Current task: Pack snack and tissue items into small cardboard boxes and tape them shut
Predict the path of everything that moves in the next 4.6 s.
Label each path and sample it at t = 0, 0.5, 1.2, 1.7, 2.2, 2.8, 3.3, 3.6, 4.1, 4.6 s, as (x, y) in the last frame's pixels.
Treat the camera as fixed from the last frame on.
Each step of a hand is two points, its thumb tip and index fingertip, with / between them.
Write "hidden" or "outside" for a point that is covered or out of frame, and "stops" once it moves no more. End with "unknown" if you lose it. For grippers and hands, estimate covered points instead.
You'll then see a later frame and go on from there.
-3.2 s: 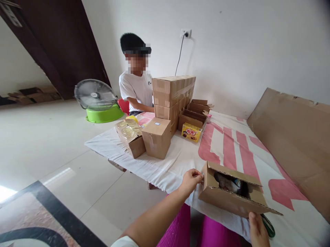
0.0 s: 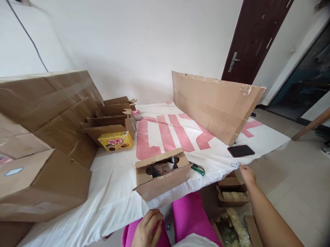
small cardboard box with notched flaps: (162, 175) (162, 175) (161, 177) (160, 173) (157, 173) (160, 173) (160, 177) (161, 172) (159, 170) (115, 155)
blue and white snack bag: (162, 168) (162, 168) (162, 168) (162, 168) (162, 168) (155, 172) (152, 176) (202, 149) (213, 156) (202, 162)
left hand: (159, 220)/(165, 219) (145, 216)/(147, 223) (155, 185)/(158, 183) (149, 181)/(142, 164) (144, 188)/(132, 174) (150, 194)/(140, 184) (150, 199)/(140, 185) (138, 195)/(131, 183) (147, 190)/(154, 173) (95, 170)/(104, 158)

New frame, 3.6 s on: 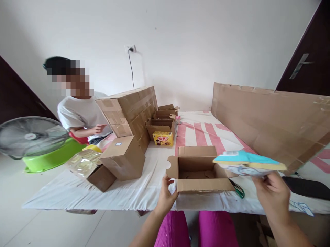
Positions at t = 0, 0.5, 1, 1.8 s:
small cardboard box with notched flaps: (199, 174) (201, 171) (166, 149) (163, 151)
blue and white snack bag: (249, 163) (262, 176) (246, 180) (208, 153)
left hand: (176, 187)/(172, 175) (185, 186)/(193, 173) (152, 155)/(157, 148) (199, 153)/(192, 142)
right hand: (247, 171)/(247, 169) (253, 183)/(253, 175) (249, 189)/(248, 184) (220, 156)/(218, 149)

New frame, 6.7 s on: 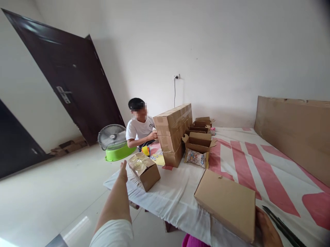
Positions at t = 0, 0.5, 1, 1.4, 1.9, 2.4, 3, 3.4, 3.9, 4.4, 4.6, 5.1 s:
small cardboard box with tape patch: (226, 203) (225, 204) (231, 203) (236, 210) (236, 209) (237, 211) (235, 212) (236, 210) (236, 211) (246, 219) (250, 219) (250, 220)
small cardboard box covered in yellowish tape: (144, 171) (168, 175) (170, 174) stops
green utility knife: (283, 228) (283, 228) (283, 228) (283, 228) (288, 226) (265, 193) (227, 191) (242, 195) (281, 205) (307, 243) outside outside
right hand: (257, 212)/(250, 206) (256, 212)/(250, 206) (266, 214)/(258, 199) (259, 234)/(262, 210) (284, 229)/(282, 223) (268, 200)/(267, 190) (241, 193)/(226, 186) (259, 198)/(240, 190) (301, 210)/(276, 196) unknown

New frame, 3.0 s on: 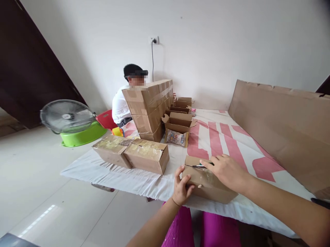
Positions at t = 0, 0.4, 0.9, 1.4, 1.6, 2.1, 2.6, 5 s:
small cardboard box with tape patch: (207, 180) (208, 179) (208, 179) (216, 184) (219, 183) (220, 183) (221, 183) (213, 184)
green utility knife: (204, 166) (216, 167) (243, 170) (252, 191) (256, 199) stops
left hand: (191, 185)/(190, 177) (191, 183)/(190, 175) (190, 182)/(190, 173) (191, 202)/(198, 204) (190, 200)/(197, 202) (187, 183)/(185, 176) (189, 179)/(186, 179) (215, 209)/(216, 209)
right hand: (214, 166)/(202, 162) (228, 168)/(213, 164) (255, 172)/(240, 165) unknown

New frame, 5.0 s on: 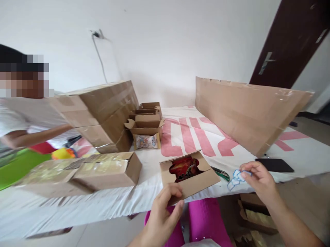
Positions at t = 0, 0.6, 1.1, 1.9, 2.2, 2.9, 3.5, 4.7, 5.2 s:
small cardboard box with tape patch: (187, 176) (192, 172) (192, 172) (186, 174) (183, 177) (180, 174) (181, 175) (146, 141) (137, 143)
red snack bag: (184, 168) (184, 168) (184, 168) (184, 168) (184, 168) (184, 168) (184, 168) (206, 153) (191, 177)
bunch of blue-edged white sticker labels: (238, 178) (144, 183) hidden hidden hidden hidden hidden hidden hidden
left hand: (181, 199)/(182, 199) (139, 181)/(144, 173) unknown
right hand: (240, 173)/(245, 169) (191, 197)/(188, 193) unknown

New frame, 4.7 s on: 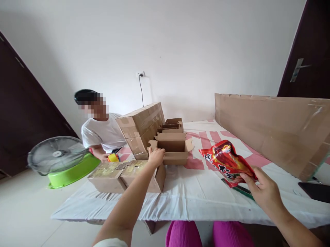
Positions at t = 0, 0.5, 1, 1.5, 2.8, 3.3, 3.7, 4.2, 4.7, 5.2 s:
red snack bag: (227, 163) (214, 186) (210, 149) (207, 167) (203, 185) (184, 181) (179, 172) (179, 165) (182, 160) (172, 157)
left hand: (162, 154)/(165, 155) (207, 194)/(203, 170) (205, 157)/(198, 148) (201, 169)/(196, 163) (189, 184)/(187, 174) (181, 192)/(173, 180) (183, 183)/(171, 173) (183, 171)/(173, 165) (185, 161)/(176, 158) (176, 160)/(169, 157)
right hand: (242, 172)/(241, 168) (228, 185)/(225, 180) (218, 155)/(219, 155) (213, 173)/(214, 173) (209, 193)/(209, 186) (195, 192)/(191, 184) (191, 189)/(187, 179) (191, 186)/(190, 176) (190, 185)/(189, 179) (190, 186)/(188, 183)

